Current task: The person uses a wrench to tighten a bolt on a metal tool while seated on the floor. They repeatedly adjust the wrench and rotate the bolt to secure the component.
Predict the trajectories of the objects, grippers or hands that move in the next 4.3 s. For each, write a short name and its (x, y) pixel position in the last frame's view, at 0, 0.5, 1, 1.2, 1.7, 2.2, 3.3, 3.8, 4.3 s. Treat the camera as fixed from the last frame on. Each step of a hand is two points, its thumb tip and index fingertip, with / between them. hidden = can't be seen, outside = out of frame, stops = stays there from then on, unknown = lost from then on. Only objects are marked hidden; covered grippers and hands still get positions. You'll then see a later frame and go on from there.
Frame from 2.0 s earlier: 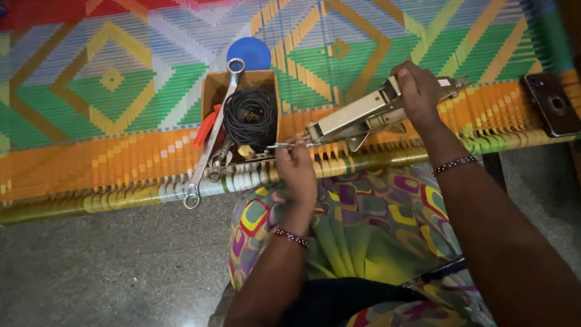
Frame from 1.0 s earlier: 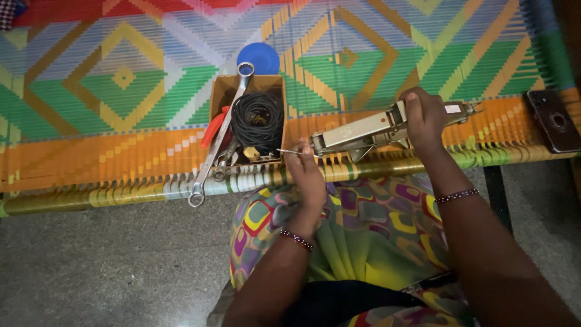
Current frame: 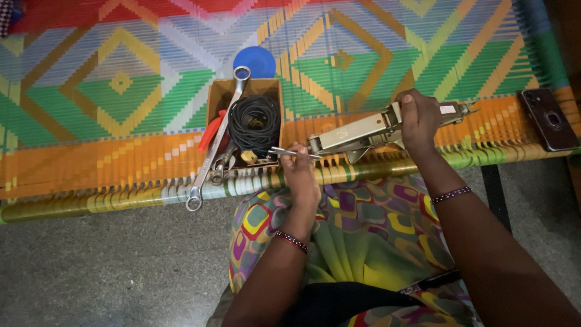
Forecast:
left hand: (303, 149)/(298, 147) (302, 151)/(296, 145) (305, 146)/(291, 134) (305, 148)/(293, 135) (299, 156)/(296, 149) (304, 158)/(300, 155) (304, 154)/(299, 154) (301, 154)/(298, 154) (312, 152)/(305, 152)

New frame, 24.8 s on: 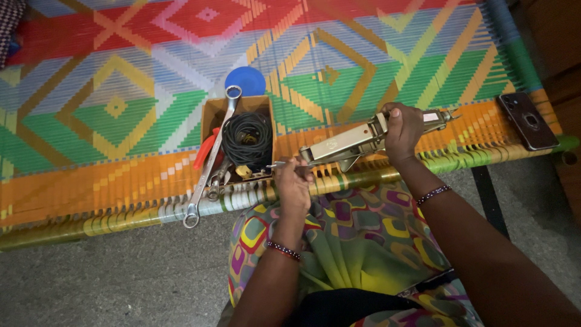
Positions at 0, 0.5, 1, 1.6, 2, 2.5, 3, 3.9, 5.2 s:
right hand: (397, 108)/(382, 113) (396, 110)/(383, 111) (397, 110)/(385, 110) (397, 108)/(384, 111) (398, 106)/(385, 108) (394, 111)/(383, 112) (394, 113)/(383, 113) (398, 110)/(386, 112) (382, 109)/(380, 114)

